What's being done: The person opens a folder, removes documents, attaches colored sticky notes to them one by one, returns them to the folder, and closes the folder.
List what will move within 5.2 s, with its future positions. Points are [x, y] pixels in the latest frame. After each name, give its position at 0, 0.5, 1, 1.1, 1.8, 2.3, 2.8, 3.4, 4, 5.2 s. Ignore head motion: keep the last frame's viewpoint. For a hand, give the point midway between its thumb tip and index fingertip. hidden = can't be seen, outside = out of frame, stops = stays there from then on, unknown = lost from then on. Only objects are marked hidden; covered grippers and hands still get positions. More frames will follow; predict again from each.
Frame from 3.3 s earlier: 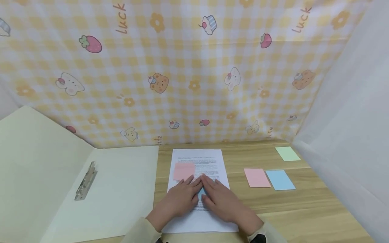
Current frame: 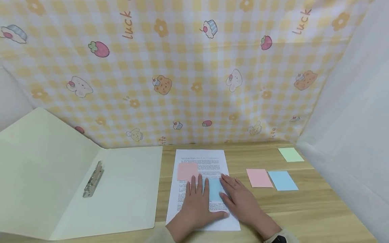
white printed document page: [202, 188] [201, 186] [200, 184] [199, 182] [188, 172] [167, 162] [153, 168] [150, 174] [141, 178] [138, 179]
blue sticky note: [214, 190] [214, 190] [209, 182] [207, 180] [179, 171] [149, 169] [127, 173] [119, 178] hidden hidden
right hand: [218, 188] [222, 181] [229, 176] [224, 180] [220, 186] stops

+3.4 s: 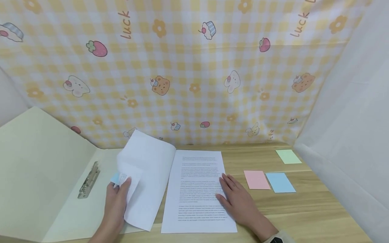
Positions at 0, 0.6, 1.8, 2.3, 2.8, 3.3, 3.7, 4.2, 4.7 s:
white printed document page: [147, 175] [138, 179] stops
left hand: [117, 177] [90, 180] [178, 189] [202, 192] [205, 207] [206, 209] [206, 209] [206, 210] [205, 205]

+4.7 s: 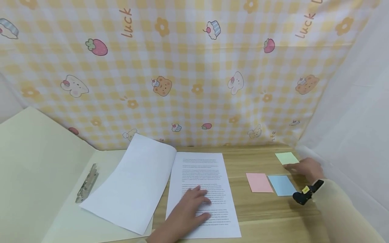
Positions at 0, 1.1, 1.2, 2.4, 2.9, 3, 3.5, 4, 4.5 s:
green sticky note pad: [288, 159] [294, 164] [293, 164] [235, 199] [236, 201] [236, 201] [236, 203] [234, 207] [233, 209]
single green sticky note: hidden hidden hidden hidden hidden hidden [232, 196] [230, 194] [221, 191]
right hand: [293, 169] [294, 162] [293, 162] [232, 189] unknown

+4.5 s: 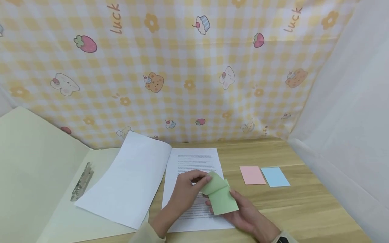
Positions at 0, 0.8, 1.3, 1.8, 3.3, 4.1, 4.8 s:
green sticky note pad: [224, 200] [223, 199] [220, 194] [250, 187] [297, 173] [294, 176] [295, 176]
single green sticky note: [214, 184] [211, 182] [204, 176] [185, 165] [194, 176] [194, 178] [196, 179]
left hand: [209, 179] [206, 174] [197, 167] [178, 161] [185, 179] [185, 181] [189, 181]
right hand: [218, 188] [215, 191] [214, 198] [247, 197] [305, 175] [303, 179] [240, 175]

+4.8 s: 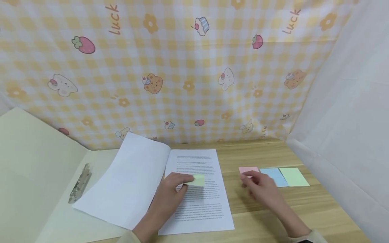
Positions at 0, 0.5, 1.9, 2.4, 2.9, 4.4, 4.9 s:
single green sticky note: [196, 180] [200, 185] [200, 189] [199, 191] [199, 194] [193, 198] [194, 195]
left hand: [188, 182] [192, 187] [186, 181] [186, 185] [186, 188] [187, 197] [187, 196]
right hand: [239, 176] [203, 182] [204, 181] [204, 184] [203, 186] [190, 195] [195, 194]

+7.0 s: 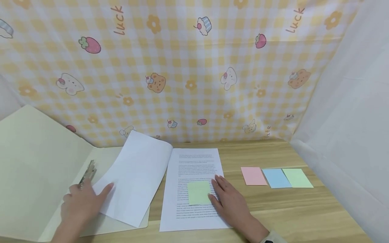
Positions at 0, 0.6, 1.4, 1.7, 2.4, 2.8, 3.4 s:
white printed document page: [134, 179] [132, 180] [136, 180] [137, 180] [143, 176] [158, 176] [176, 182]
left hand: [94, 183] [84, 186] [94, 187] [94, 186] [109, 184] [133, 188] [165, 192]

